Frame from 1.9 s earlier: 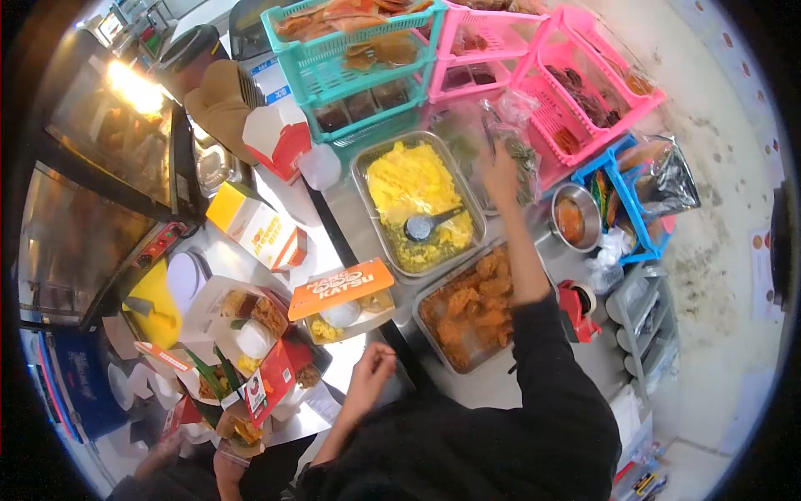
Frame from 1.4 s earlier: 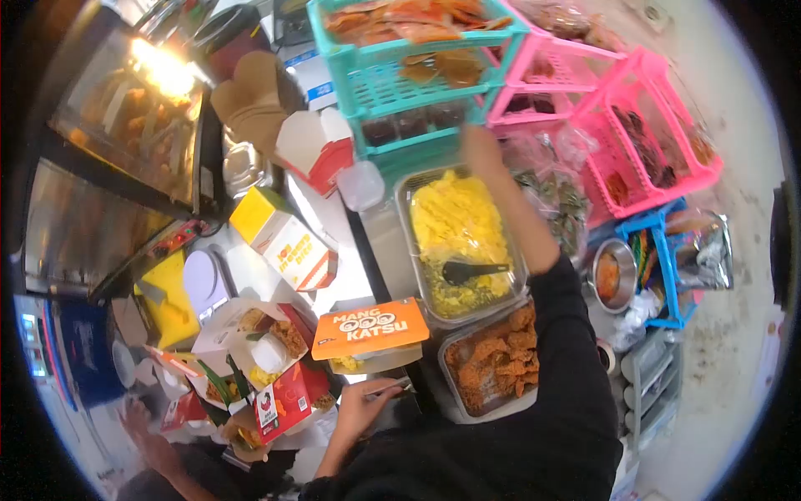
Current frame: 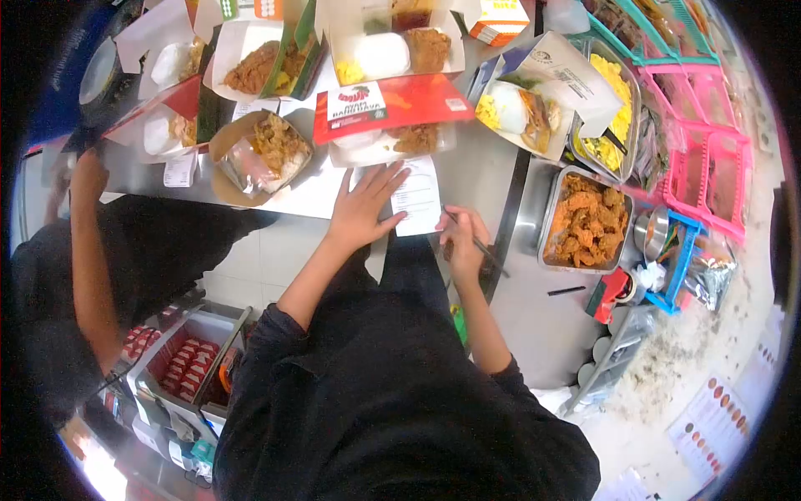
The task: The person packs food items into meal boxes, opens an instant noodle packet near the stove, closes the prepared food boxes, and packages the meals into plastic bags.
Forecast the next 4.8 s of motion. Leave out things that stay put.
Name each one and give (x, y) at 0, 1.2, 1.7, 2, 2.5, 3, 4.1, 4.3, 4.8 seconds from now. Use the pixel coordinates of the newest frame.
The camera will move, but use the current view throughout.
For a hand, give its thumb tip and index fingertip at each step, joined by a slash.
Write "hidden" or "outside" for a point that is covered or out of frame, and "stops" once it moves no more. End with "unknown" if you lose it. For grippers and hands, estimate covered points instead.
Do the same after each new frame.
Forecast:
black pen: (486, 252) (458, 246) (443, 248) (449, 242) (446, 243) (472, 174) stops
white order receipt: (417, 195) (415, 194) (414, 192) (414, 192) (415, 193) (418, 198) (434, 184) stops
black serving scoop: hidden hidden hidden hidden hidden hidden (589, 125) (592, 128) (604, 105)
left hand: (405, 215)/(406, 172) (401, 224)/(399, 198) (399, 226)/(399, 198) (399, 224)/(398, 199) (401, 225)/(399, 198) (396, 225)/(396, 205) (609, 200)/(599, 197) (588, 169)/(579, 166) (581, 140)/(562, 119)
right hand: (466, 212)/(447, 208) (435, 212)/(438, 227) (417, 214)/(423, 224) (420, 211)/(426, 220) (423, 213)/(429, 224) (477, 196)/(491, 195) (613, 147)/(612, 137) (611, 153)/(615, 129) (604, 107)/(605, 106)

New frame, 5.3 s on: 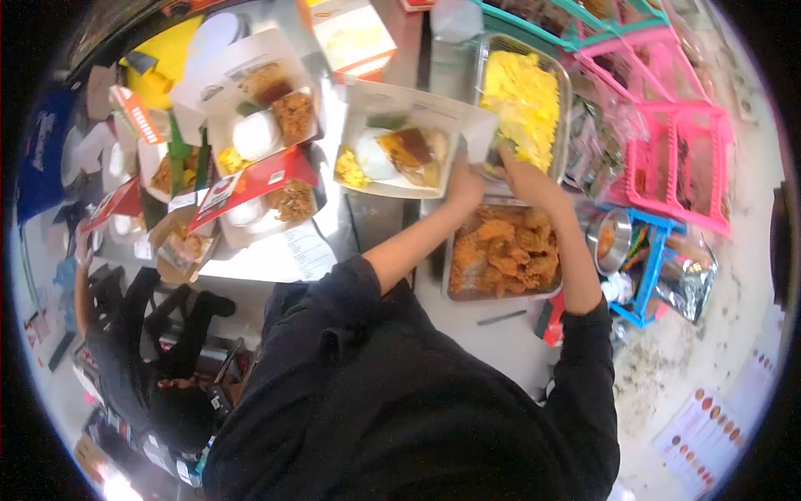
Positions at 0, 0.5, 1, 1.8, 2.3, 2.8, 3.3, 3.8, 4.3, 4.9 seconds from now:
black serving scoop: (499, 153) (491, 153) (539, 164) (262, 212) (502, 159) (503, 152) stops
red chicken and rice meal box: (265, 198) (265, 198) (265, 198) (265, 198) (265, 198) (265, 198) (265, 198) (265, 198) (284, 195) (280, 198)
clear sachet of green garnish: hidden hidden hidden hidden hidden (603, 183) (542, 206) (356, 280) (312, 237) (268, 192)
small sauce sachet: hidden hidden hidden hidden hidden hidden hidden (649, 60) (621, 133) hidden
left hand: (473, 169)/(460, 139) (470, 161)/(461, 148) (296, 257)/(291, 243) (246, 262)/(223, 240) (278, 233)/(230, 215) (337, 232)/(336, 229) (583, 192)/(583, 169) (358, 268)/(367, 265) (243, 186)/(247, 173) (287, 266)/(282, 256)
right hand: (500, 174)/(499, 154) (502, 175)/(506, 159) (548, 181)/(541, 180) (249, 251)/(248, 226) (495, 192)/(510, 176) (607, 191)/(615, 188) (636, 95)/(630, 91) (641, 51)/(641, 50) (590, 139)/(566, 143) (431, 207)/(440, 197)

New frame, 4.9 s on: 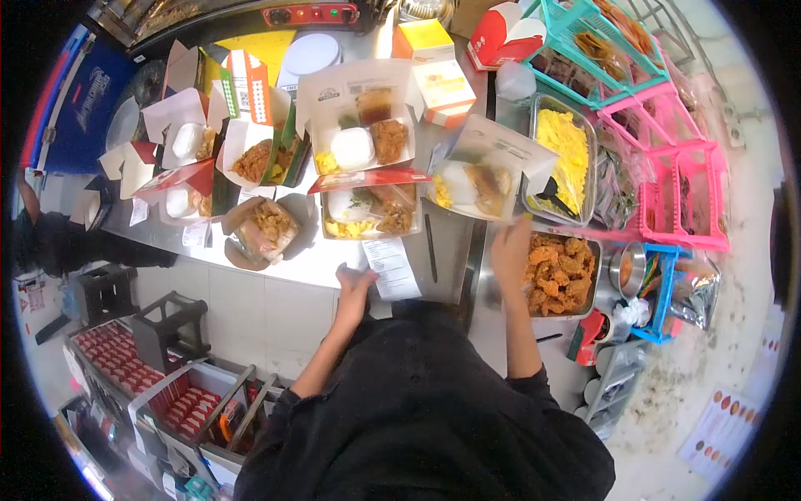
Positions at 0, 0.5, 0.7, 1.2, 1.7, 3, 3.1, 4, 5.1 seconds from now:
white order receipt: (392, 268) (398, 267) (395, 259) (350, 306) (376, 365) (499, 414) (496, 421) hidden (478, 429)
katsu meal box with orange lid: (478, 179) (476, 174) (471, 172) (460, 251) (491, 391) (576, 390) stops
red chicken and rice meal box: (370, 207) (370, 207) (369, 205) (365, 253) (431, 329) (550, 410) stops
red chicken and rice meal box: (360, 128) (360, 128) (360, 128) (360, 128) (360, 128) (360, 128) (360, 128) (369, 146) (504, 434)
brown paper food tub: (264, 230) (264, 230) (264, 230) (264, 230) (264, 230) (264, 230) (264, 230) (269, 229) (532, 389)
clear sachet of green garnish: (359, 200) (359, 200) (357, 198) (360, 236) (443, 317) hidden hidden hidden hidden
left hand: (365, 273)/(354, 266) (380, 251)/(370, 255) (373, 232)/(378, 232) (342, 274)/(355, 264) (396, 330)/(409, 322) (503, 415)/(507, 411) (509, 415)/(518, 417) (243, 252)/(252, 241) (528, 386)/(533, 374)
right hand: (508, 224)/(514, 217) (496, 210)/(502, 211) (493, 204)/(499, 208) (481, 311)/(480, 298) (470, 429)/(474, 416) (524, 424)/(530, 422) (526, 429)/(529, 428) (403, 181)/(407, 188) (484, 466)/(493, 465)

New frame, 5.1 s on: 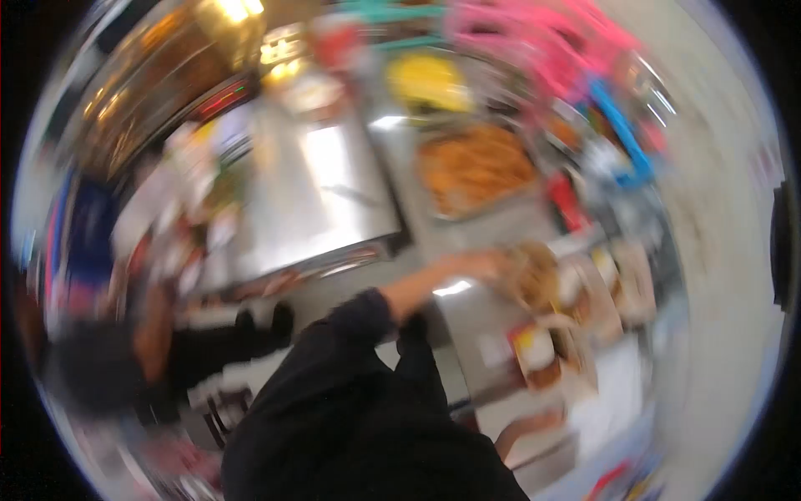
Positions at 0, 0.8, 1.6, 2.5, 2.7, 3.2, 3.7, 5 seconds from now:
left hand: (512, 266)/(517, 257) (223, 442)/(224, 435) (174, 434)/(175, 434) (96, 368)/(100, 365) (97, 372)/(99, 372) (81, 290)/(82, 290) (83, 229)/(84, 231) (108, 160)/(105, 167)
right hand: (548, 406)/(561, 401) (194, 460)/(200, 457) (115, 406)/(118, 403) (73, 329)/(74, 331) (65, 312)/(66, 315) (63, 261)/(64, 261) (70, 187)/(71, 187) (114, 132)/(114, 133)

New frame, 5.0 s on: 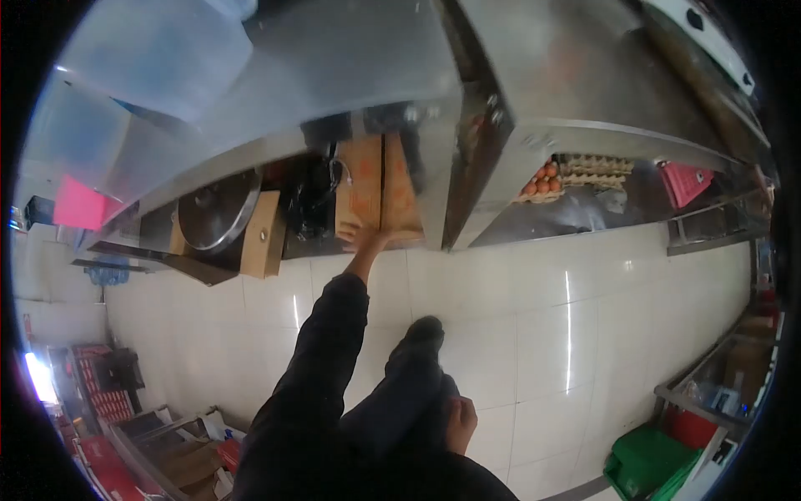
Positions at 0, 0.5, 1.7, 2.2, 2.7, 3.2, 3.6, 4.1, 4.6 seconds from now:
steel pot lid: (218, 209) (218, 209) (259, 165) (351, 162) stops
large open cardboard box: (225, 244) (225, 244) (251, 220) (241, 229) (240, 230) (242, 234) (239, 237) (234, 231) (211, 223)
instant noodle packet: hidden hidden hidden hidden hidden hidden hidden (260, 93) (144, 279)
left hand: (391, 225)/(351, 213) (313, 239)/(318, 233) (211, 295)/(204, 293) (207, 290)/(210, 290) (213, 290)/(209, 289) (226, 305)/(229, 305) (224, 308)/(229, 309) (214, 294)/(210, 292) (125, 358)/(136, 351)
right hand: (459, 401)/(453, 401) (399, 377)/(396, 378) (252, 145)/(271, 132) (359, 140)/(373, 142) (308, 110)/(310, 99) (278, 92)/(287, 86) (287, 88)/(298, 83) (250, 96)/(264, 90) (136, 273)/(149, 267)

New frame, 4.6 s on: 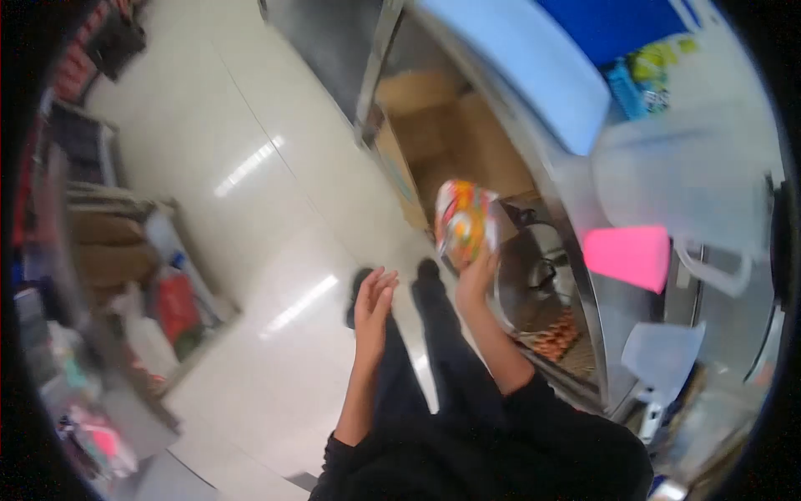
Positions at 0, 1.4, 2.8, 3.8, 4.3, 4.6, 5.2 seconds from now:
instant noodle packet: (464, 223) outside (642, 477) (641, 475) (639, 474) (642, 476) (626, 483)
left hand: (390, 288)/(382, 269) outside (654, 466)/(651, 462) (645, 473)/(642, 472) (642, 475)/(639, 474) (641, 475)/(640, 474) (625, 489)/(635, 475)
right hand: (490, 241)/(485, 232) outside (649, 476)/(648, 475) (641, 475)/(640, 473) (648, 439)/(649, 438) (643, 478)/(645, 476) (622, 483)/(623, 481)

